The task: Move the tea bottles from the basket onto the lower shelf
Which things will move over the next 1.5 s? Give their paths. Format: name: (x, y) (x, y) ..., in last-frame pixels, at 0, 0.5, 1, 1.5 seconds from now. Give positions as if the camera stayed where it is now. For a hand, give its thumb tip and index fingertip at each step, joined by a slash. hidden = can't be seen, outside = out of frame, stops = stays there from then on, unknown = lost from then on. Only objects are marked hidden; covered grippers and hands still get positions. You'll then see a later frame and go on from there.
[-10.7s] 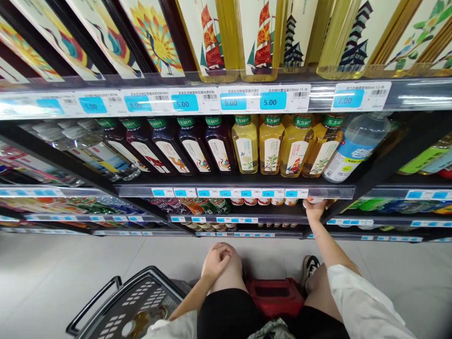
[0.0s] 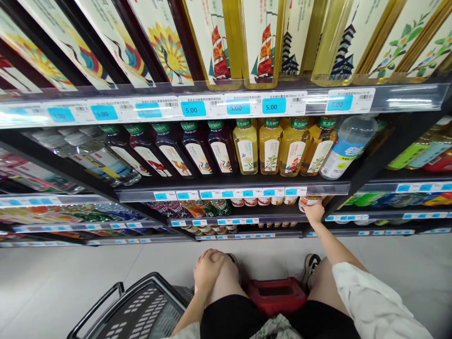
left hand: (219, 256)/(217, 251) (218, 256)/(217, 252) (227, 250)/(227, 245) (232, 245)/(233, 241)
right hand: (301, 199)/(318, 197) (300, 211)/(308, 212) (302, 204)/(302, 209) (298, 202)/(300, 201)

